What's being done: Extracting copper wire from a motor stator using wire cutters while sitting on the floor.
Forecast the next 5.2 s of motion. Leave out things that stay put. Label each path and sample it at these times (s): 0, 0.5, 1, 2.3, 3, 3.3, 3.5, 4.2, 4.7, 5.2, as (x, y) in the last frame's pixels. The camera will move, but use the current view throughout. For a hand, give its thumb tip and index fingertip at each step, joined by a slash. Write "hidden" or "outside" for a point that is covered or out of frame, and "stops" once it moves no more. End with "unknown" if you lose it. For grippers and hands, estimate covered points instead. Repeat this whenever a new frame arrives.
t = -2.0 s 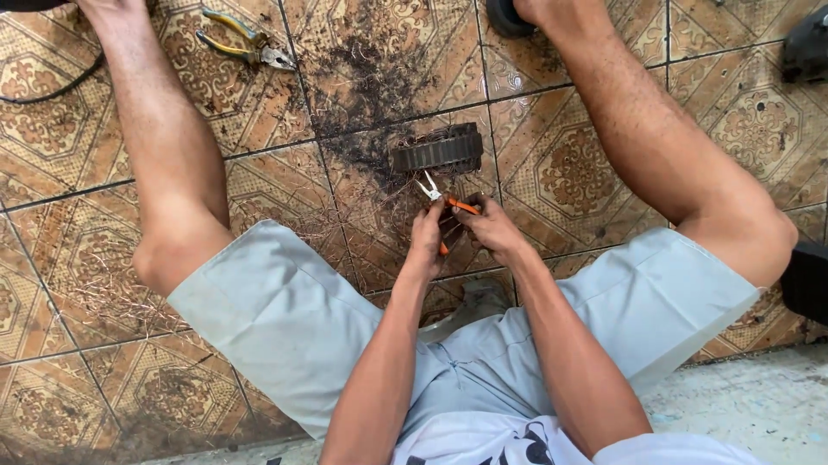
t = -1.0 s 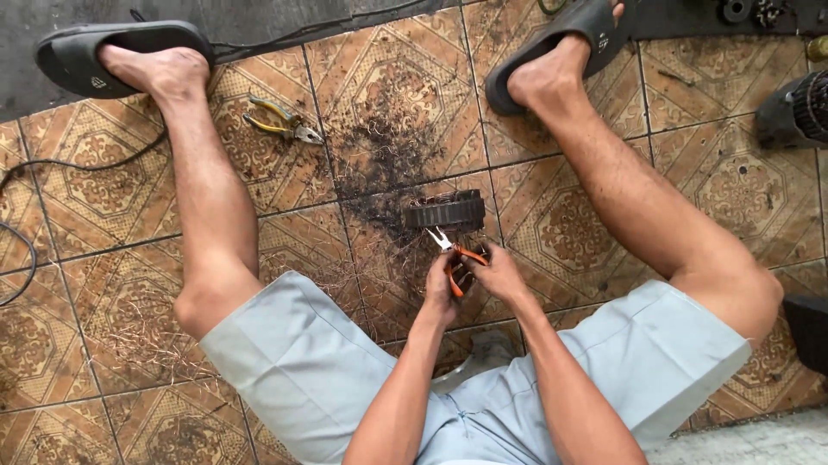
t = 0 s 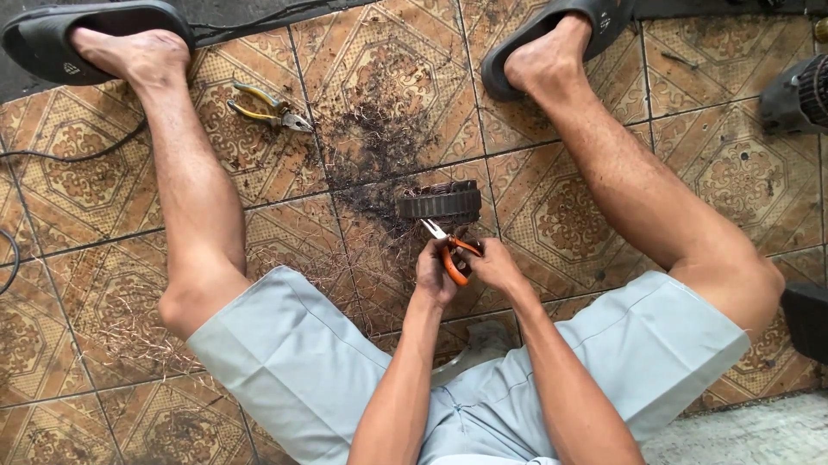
left hand: (445, 237)/(452, 235) (443, 239)/(454, 235) (432, 229)/(446, 233) (437, 228)/(447, 230) (436, 233)/(447, 237) (432, 232)/(446, 237) (428, 232)/(444, 238) stops
right hand: (463, 254)/(462, 256) (463, 255)/(462, 256) (439, 264)/(459, 261) (451, 263)/(461, 254) (454, 263)/(466, 245) (444, 275)/(465, 242) (453, 270)/(471, 246) (441, 272)/(466, 247) (446, 276)/(468, 247) (442, 267)/(464, 241)

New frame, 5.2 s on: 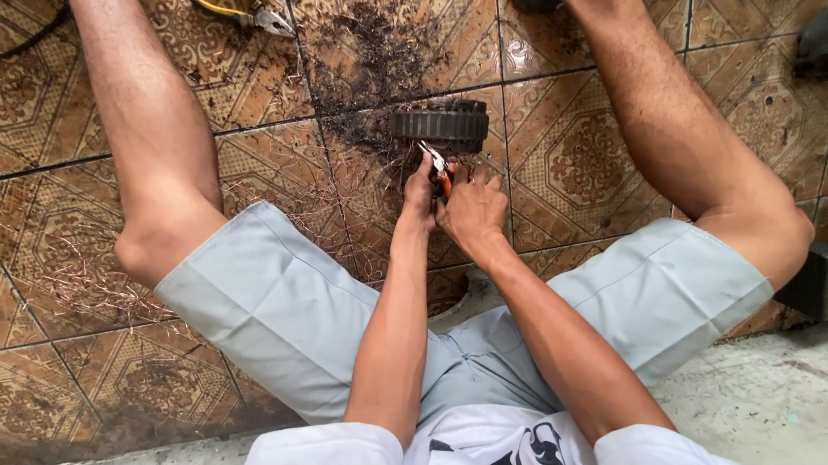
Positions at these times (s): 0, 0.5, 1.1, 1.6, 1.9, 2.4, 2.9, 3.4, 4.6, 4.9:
orange-handled pliers: (444, 173) (443, 177) (448, 173) (448, 168) (447, 165) (455, 184) (441, 180) (431, 185) (441, 178) (434, 180)
dark ribbed motor stator: (440, 125) (440, 125) (440, 125) (448, 118) (455, 102) (442, 105) (441, 105) (444, 97) (447, 99) (449, 102)
left hand: (425, 158)/(444, 171) (426, 163)/(438, 173) (400, 171)/(388, 185) (453, 79)/(423, 119) (447, 69)/(433, 103) (441, 66)/(418, 107) (436, 73)/(423, 116) (436, 68)/(425, 111) (439, 71)/(422, 105) (438, 70)/(426, 114)
right hand: (441, 203)/(466, 175) (444, 172)/(464, 178) (455, 178)/(473, 185) (456, 185)/(466, 185) (447, 188)/(470, 199) (459, 208)/(460, 208) (444, 188)/(437, 196) (423, 192)/(423, 194) (438, 185)/(440, 188) (426, 206)/(432, 208)

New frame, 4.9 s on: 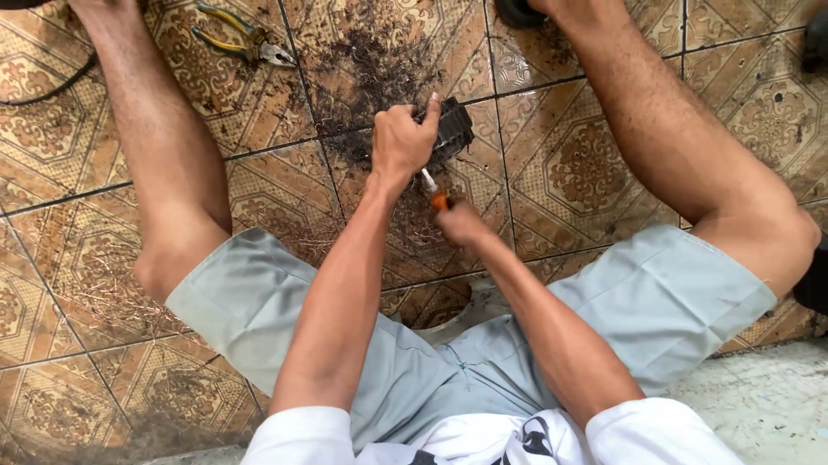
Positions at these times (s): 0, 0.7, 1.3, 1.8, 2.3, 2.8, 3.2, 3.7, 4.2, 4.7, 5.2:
orange-handled pliers: (439, 199) (438, 204) (440, 198) (445, 199) (444, 197) (456, 202) (434, 194) (438, 189) (417, 223) (436, 200) (431, 191)
dark ribbed motor stator: (437, 132) (433, 130) (433, 131) (433, 131) (439, 123) (436, 111) (432, 115) (436, 115) (433, 105) (429, 121) (427, 118)
left hand: (431, 100)/(424, 139) (423, 99)/(418, 139) (422, 100)/(419, 138) (427, 102)/(420, 139) (434, 99)/(425, 131) (436, 81)/(415, 113) (433, 82)/(416, 113) (435, 81)/(416, 101) (426, 79)/(408, 103) (422, 93)/(415, 121) (422, 89)/(413, 125)
right hand: (431, 224)/(437, 225) (439, 212)/(437, 218) (444, 199)/(437, 207) (444, 202)/(444, 207) (439, 217)/(441, 218) (452, 215)/(448, 225) (435, 198)/(436, 209) (433, 194)/(428, 199) (421, 246)/(427, 238) (436, 212)/(435, 215) (430, 201)/(423, 205)

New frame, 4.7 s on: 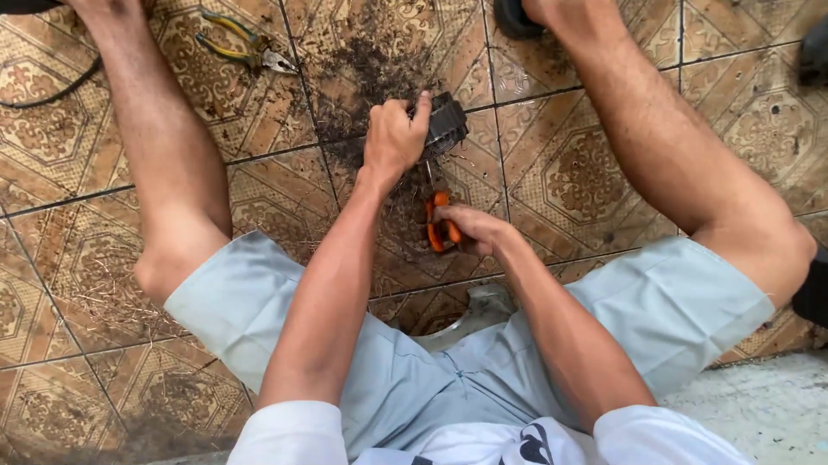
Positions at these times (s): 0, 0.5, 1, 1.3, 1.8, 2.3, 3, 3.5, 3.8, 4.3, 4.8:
orange-handled pliers: (439, 204) (434, 195) (429, 197) (432, 197) (433, 239) (444, 209) (434, 204) (438, 209) (432, 207) (453, 188) (448, 203)
left hand: (424, 98)/(417, 127) (424, 95)/(415, 130) (425, 97)/(421, 134) (424, 99)/(417, 138) (416, 87)/(408, 125) (401, 110)/(396, 152) (396, 91)/(383, 133) (393, 94)/(384, 132) (393, 93)/(383, 132) (397, 93)/(394, 129) (407, 93)/(403, 135)
right hand: (439, 216)/(438, 219) (433, 205)/(426, 209) (426, 217)/(424, 223) (426, 218)/(428, 218) (435, 262)/(444, 249) (438, 219)/(441, 224) (428, 222)/(426, 219) (440, 225)/(436, 216) (436, 225)/(435, 219) (456, 200)/(471, 194) (448, 211)/(450, 206)

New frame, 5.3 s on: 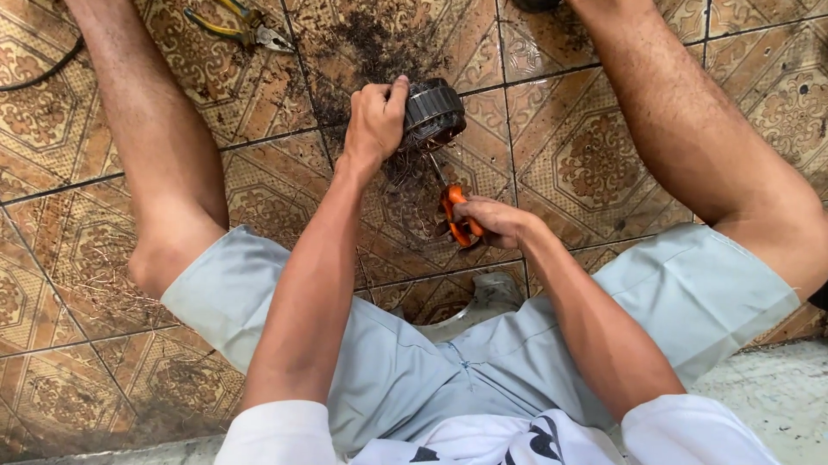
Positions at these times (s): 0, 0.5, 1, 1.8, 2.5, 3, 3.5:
left hand: (402, 80)/(395, 122) (405, 82)/(397, 123) (405, 82)/(397, 124) (428, 79)/(406, 127) (417, 82)/(406, 127) (388, 87)/(381, 91) (388, 91)/(376, 87)
right hand: (459, 210)/(456, 218) (459, 210)/(450, 208) (457, 210)/(451, 210) (472, 204)/(476, 192) (469, 210)/(477, 186) (447, 204)/(443, 202) (447, 219)/(441, 213)

